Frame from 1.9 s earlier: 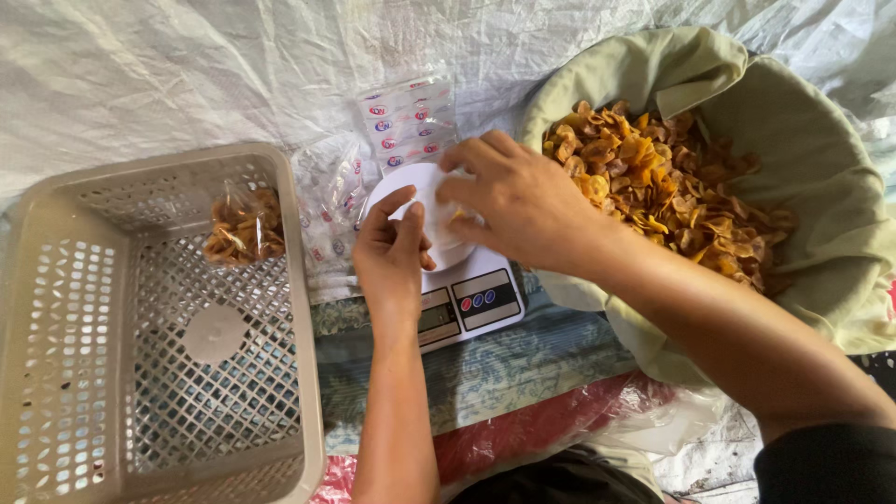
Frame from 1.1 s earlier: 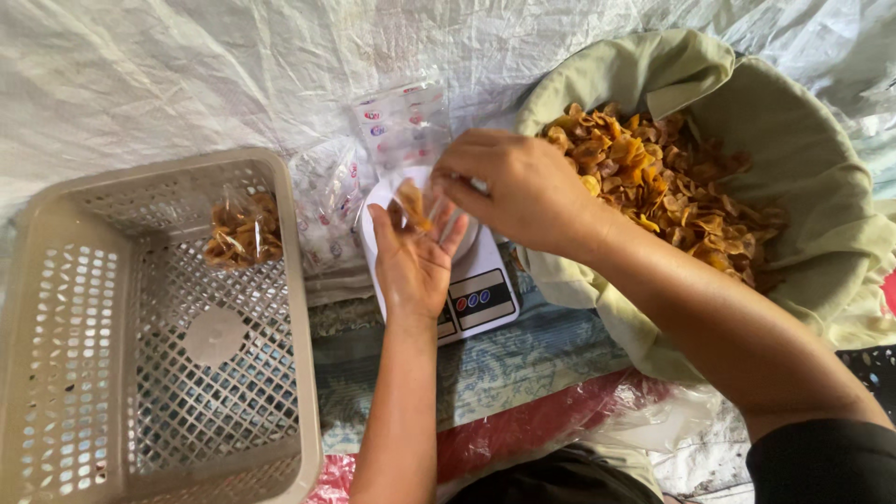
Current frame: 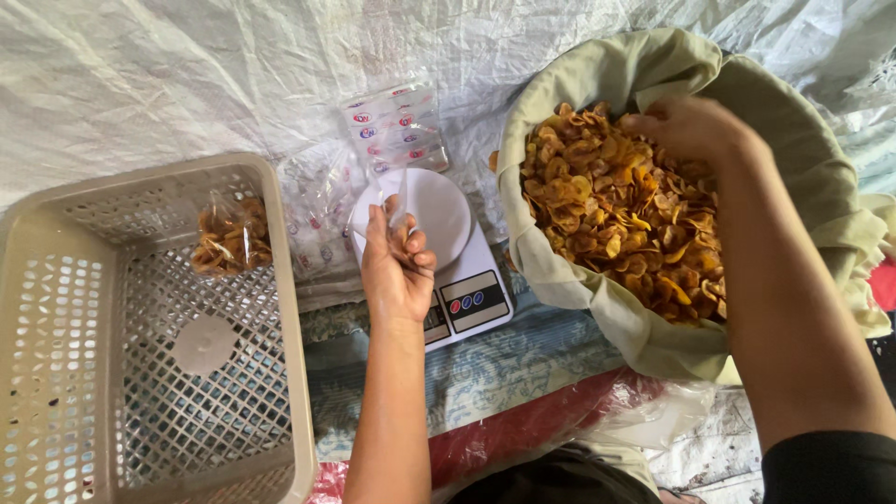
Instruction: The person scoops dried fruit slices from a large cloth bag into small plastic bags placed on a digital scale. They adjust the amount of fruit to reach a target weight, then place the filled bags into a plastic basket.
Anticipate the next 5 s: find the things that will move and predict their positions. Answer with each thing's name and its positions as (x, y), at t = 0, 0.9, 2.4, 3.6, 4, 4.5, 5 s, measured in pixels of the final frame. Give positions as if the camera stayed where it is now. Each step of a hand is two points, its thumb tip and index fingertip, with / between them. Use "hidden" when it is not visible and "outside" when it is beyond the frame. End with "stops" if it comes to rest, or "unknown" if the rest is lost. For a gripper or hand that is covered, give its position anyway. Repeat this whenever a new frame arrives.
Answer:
right hand: (623, 122)/(647, 111) (596, 151)/(603, 148) (604, 173)/(595, 161) (596, 169)/(599, 166) (589, 172)/(586, 149) (608, 184)/(601, 179) (643, 181)/(635, 175)

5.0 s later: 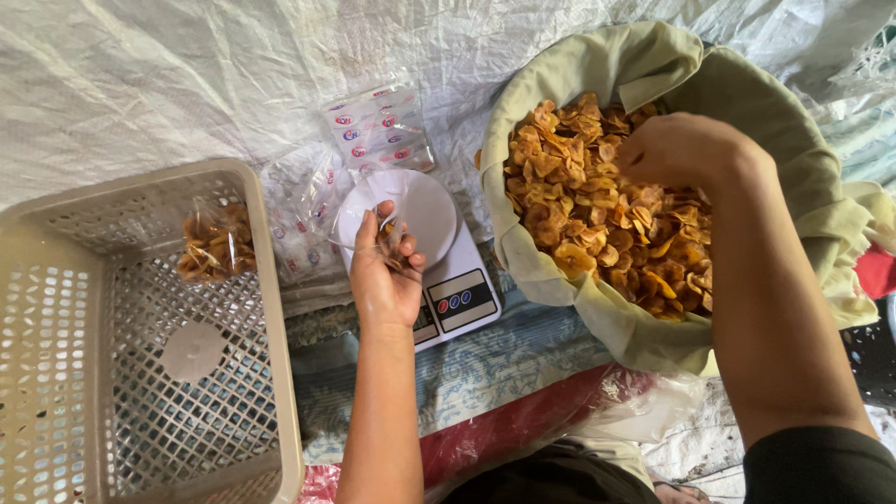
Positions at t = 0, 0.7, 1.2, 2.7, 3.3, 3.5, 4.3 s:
small clear plastic bag: (382, 228) (382, 231) (384, 230) (383, 231) (383, 229) (386, 229) (416, 230)
left hand: (365, 214)/(387, 210) (363, 216)/(385, 211) (363, 216)/(386, 210) (362, 218)/(386, 211) (362, 217)/(386, 212) (365, 218)/(388, 213) (377, 217)/(406, 210)
right hand: (628, 177)/(621, 172) (612, 167)/(596, 155) (594, 162)/(577, 149) (607, 119)/(606, 108) (592, 106)/(595, 104) (576, 98)/(572, 96) (414, 192)/(400, 172)

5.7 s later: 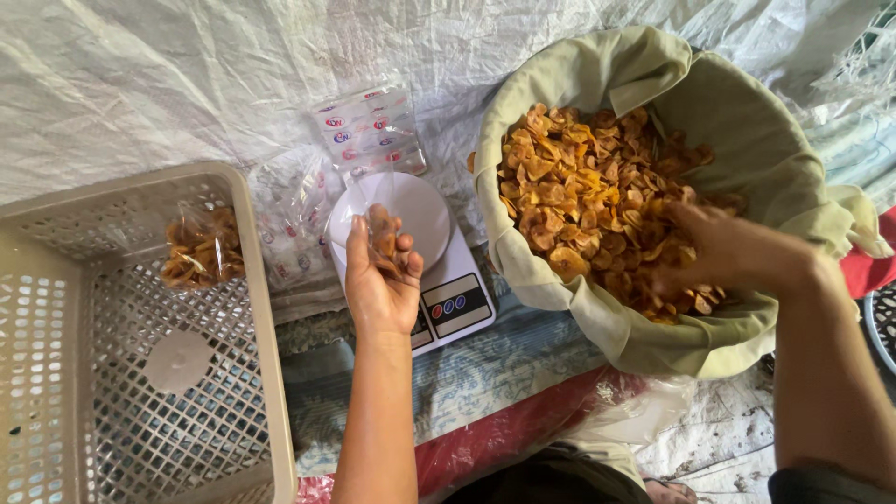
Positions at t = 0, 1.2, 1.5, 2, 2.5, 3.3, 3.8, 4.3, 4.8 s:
small clear plastic bag: (381, 231) (382, 232) (382, 232) (384, 233) (386, 233) (420, 231) (404, 235) (406, 233) (430, 230)
dried fruit slice: hidden hidden hidden hidden hidden (451, 170) (408, 216) (409, 217) hidden
left hand: (355, 222)/(379, 212) (359, 220)/(383, 212) (362, 219)/(385, 213) (364, 221)/(389, 212) (365, 220)/(390, 211) (382, 224)/(407, 214) (374, 222)/(407, 216) (381, 223)/(411, 224) (392, 223)/(421, 217)
right hand: (652, 289)/(666, 199) (527, 188)/(530, 118) (560, 142)/(561, 127) (540, 151)/(531, 141) (570, 124)/(566, 110) (460, 157)/(460, 141) (494, 118)/(487, 95) (527, 155)/(525, 145) (475, 159)/(466, 145)

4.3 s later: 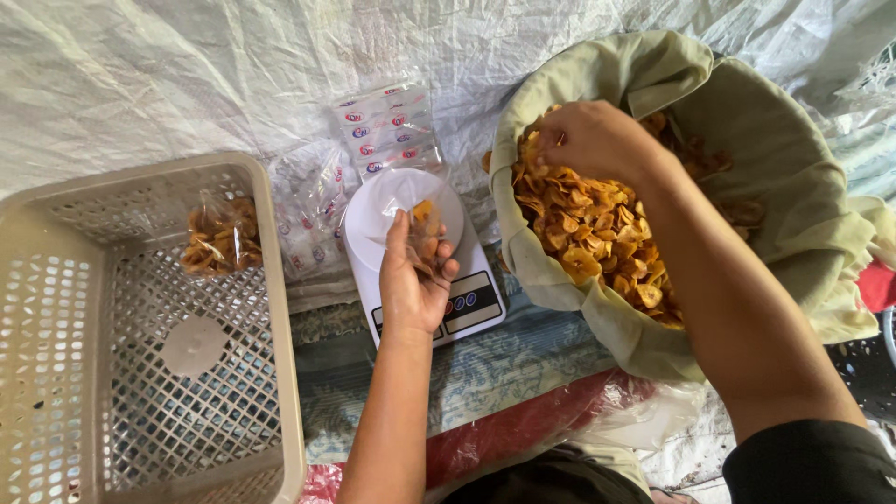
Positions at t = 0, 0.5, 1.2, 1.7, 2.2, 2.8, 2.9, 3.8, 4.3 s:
small clear plastic bag: (419, 227) (443, 225) (410, 238) (422, 230) (423, 228) (422, 228) (423, 229) (439, 236) (416, 232)
right hand: (541, 153)/(540, 143) (493, 153)/(485, 138) (530, 90)/(525, 78) (541, 136)/(553, 121) (547, 140)/(534, 129) (566, 136)/(569, 129) (569, 149)/(572, 146) (470, 196)/(445, 149) (561, 95)/(568, 85)

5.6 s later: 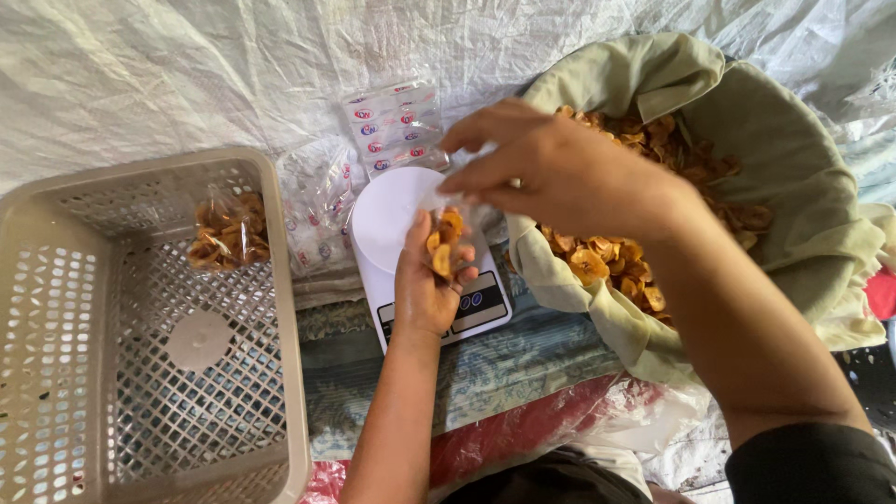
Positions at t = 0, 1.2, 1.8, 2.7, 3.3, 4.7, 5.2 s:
dried fruit slice: hidden hidden hidden hidden hidden (579, 150) (461, 229)
right hand: (475, 197)/(446, 184) (587, 160)/(580, 143) (483, 198)/(453, 169) (596, 158)/(597, 155) (559, 136)/(550, 122) (596, 134)/(598, 126) (478, 215)/(478, 209)

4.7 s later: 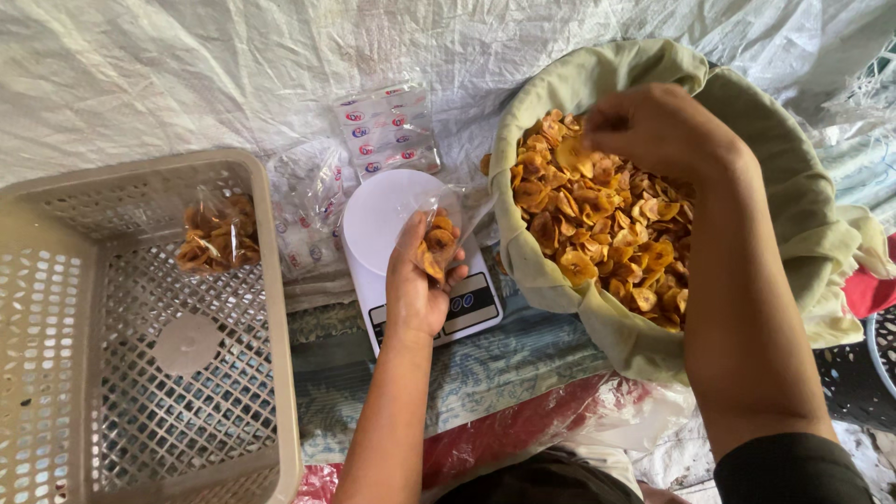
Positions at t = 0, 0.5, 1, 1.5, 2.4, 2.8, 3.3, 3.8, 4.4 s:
small clear plastic bag: (441, 238) (452, 247) (415, 232) (420, 238) (424, 238) (451, 242) (434, 242) (420, 239) (423, 237)
dried fruit slice: (571, 154) (458, 231) hidden hidden hidden hidden hidden hidden hidden
left hand: (414, 220)/(438, 216) (419, 222)/(450, 222) (391, 222)/(415, 214) (399, 224)/(424, 222) (401, 224)/(421, 221) (419, 226)/(442, 223) (401, 225)/(445, 220) (390, 226)/(427, 218) (395, 225)/(432, 219)
right hand: (588, 139)/(590, 131) (474, 218)/(474, 212) (550, 193)/(546, 158) (593, 170)/(585, 147) (595, 166)/(583, 147) (523, 203)/(521, 191) (474, 209)/(454, 200) (556, 203)/(549, 174) (572, 200)/(558, 170)

